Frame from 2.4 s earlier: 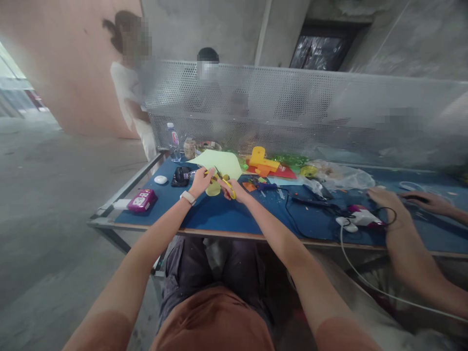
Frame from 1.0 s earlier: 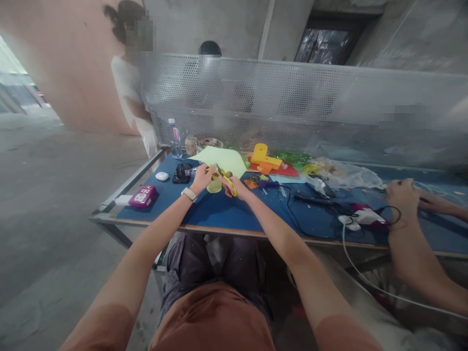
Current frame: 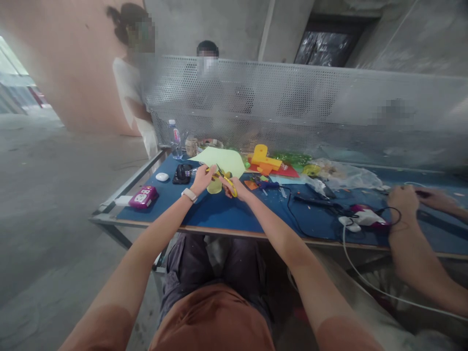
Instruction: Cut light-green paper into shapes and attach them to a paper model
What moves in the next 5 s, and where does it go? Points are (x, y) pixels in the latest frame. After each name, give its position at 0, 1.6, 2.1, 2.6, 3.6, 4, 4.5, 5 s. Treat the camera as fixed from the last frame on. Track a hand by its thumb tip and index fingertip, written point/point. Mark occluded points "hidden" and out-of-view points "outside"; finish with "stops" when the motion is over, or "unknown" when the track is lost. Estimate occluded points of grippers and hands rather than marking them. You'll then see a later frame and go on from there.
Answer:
right hand: (211, 177)/(227, 187) (214, 172)/(227, 186) (214, 172)/(227, 185) (218, 168)/(226, 184) (215, 173)/(228, 186) stops

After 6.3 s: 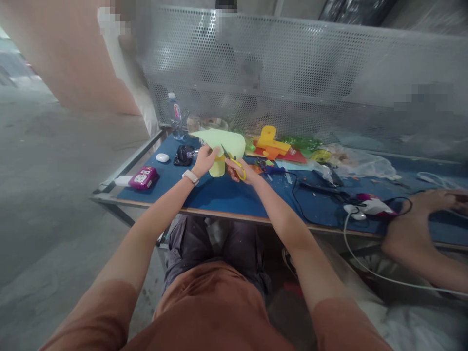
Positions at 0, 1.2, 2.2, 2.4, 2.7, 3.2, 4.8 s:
light-green paper sheet: (222, 140) (229, 129) (232, 140) (234, 136) (235, 141) (228, 138) (226, 160)
left hand: (224, 146)/(216, 152) (224, 144)/(214, 155) (217, 139)/(214, 151) (218, 140)/(214, 152) (221, 139)/(213, 151) (212, 135)/(206, 149) (219, 136)/(212, 147)
right hand: (218, 158)/(232, 168) (217, 159)/(232, 168) (223, 158)/(236, 171) (226, 158)/(237, 172) (232, 163)/(237, 178) (219, 163)/(231, 174) (215, 163)/(229, 174)

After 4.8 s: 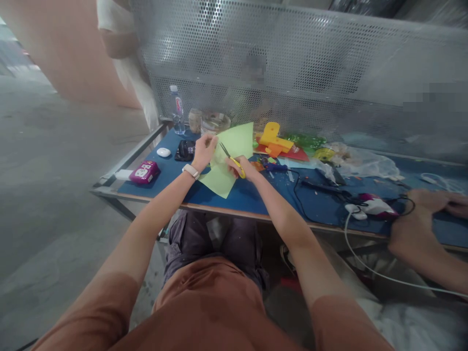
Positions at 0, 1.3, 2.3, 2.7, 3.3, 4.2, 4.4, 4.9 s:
light-green paper sheet: (228, 156) (229, 154) (230, 155) (229, 156) (230, 156) (236, 150) (237, 149) (239, 147)
left hand: (222, 131)/(214, 143) (220, 140)/(216, 147) (220, 139)/(216, 148) (225, 142)/(218, 147) stops

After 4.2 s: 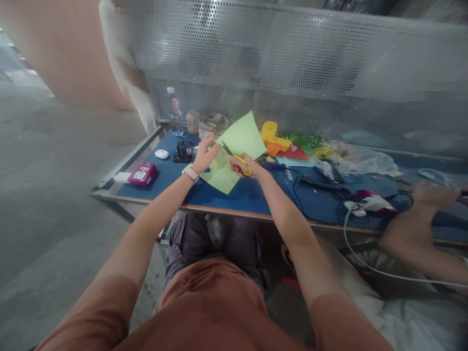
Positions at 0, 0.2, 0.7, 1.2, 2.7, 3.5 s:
light-green paper sheet: (234, 150) (235, 149) (238, 147) (238, 149) (228, 156) (228, 158)

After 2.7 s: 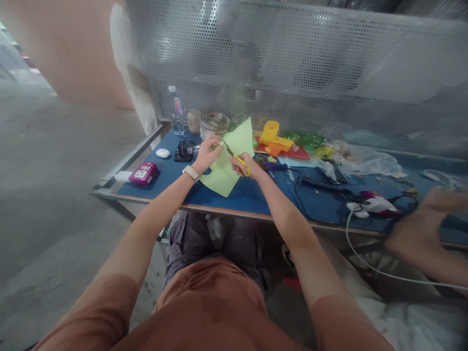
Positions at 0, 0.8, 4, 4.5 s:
light-green paper sheet: (229, 156) (229, 157) (217, 114) (210, 122)
yellow-handled scissors: (236, 159) (236, 158) (250, 122) (224, 117)
small light-green paper cutout: hidden hidden (224, 129) (196, 134)
left hand: (224, 147)/(219, 150) (227, 148)/(220, 151) (224, 124)/(223, 124) (199, 132)/(199, 133)
right hand: (220, 157)/(235, 169) (219, 157)/(236, 166) (246, 119)/(247, 124) (225, 122)/(225, 119)

